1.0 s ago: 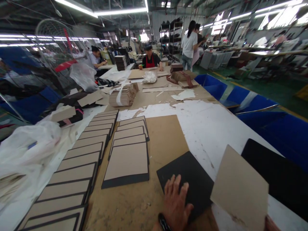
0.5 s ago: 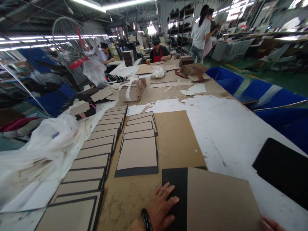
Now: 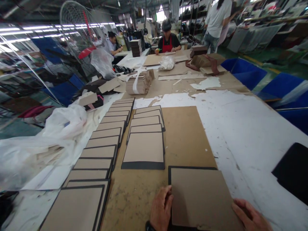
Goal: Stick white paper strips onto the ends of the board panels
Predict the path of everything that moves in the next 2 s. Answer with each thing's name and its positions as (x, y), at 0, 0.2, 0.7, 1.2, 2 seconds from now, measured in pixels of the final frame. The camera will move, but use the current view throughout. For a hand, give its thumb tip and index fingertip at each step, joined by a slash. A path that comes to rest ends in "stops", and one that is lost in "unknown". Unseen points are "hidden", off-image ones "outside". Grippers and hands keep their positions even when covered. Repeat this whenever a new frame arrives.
left hand: (171, 196)/(172, 188) (170, 194)/(172, 187) (169, 194)/(171, 186) (170, 194)/(171, 181) (172, 200)/(172, 179)

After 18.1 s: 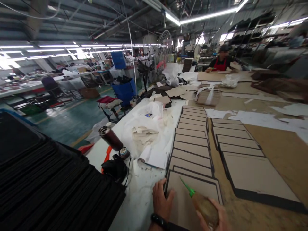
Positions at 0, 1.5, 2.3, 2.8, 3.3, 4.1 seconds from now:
glue bottle with green nozzle: (205, 207) hidden (239, 227) (224, 222) (225, 218) (229, 211)
black-edged tan board panel: (193, 203) (192, 205) (194, 207) (192, 206) (194, 214) (195, 218)
left hand: (169, 190)/(166, 181) (169, 189)/(167, 181) (170, 187)/(166, 181) (171, 186)/(167, 182) (172, 200)/(170, 194) (170, 206)/(169, 200)

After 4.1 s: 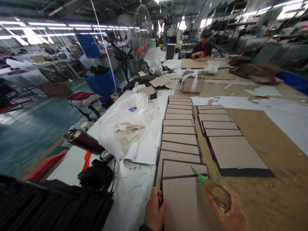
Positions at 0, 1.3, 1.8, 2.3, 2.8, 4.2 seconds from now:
glue bottle with green nozzle: (217, 194) hidden hidden hidden (180, 170) (184, 158)
black-edged tan board panel: (188, 205) hidden (243, 178) stops
black-edged tan board panel: (185, 169) (185, 169) (185, 169) (185, 185) (182, 181) (182, 174)

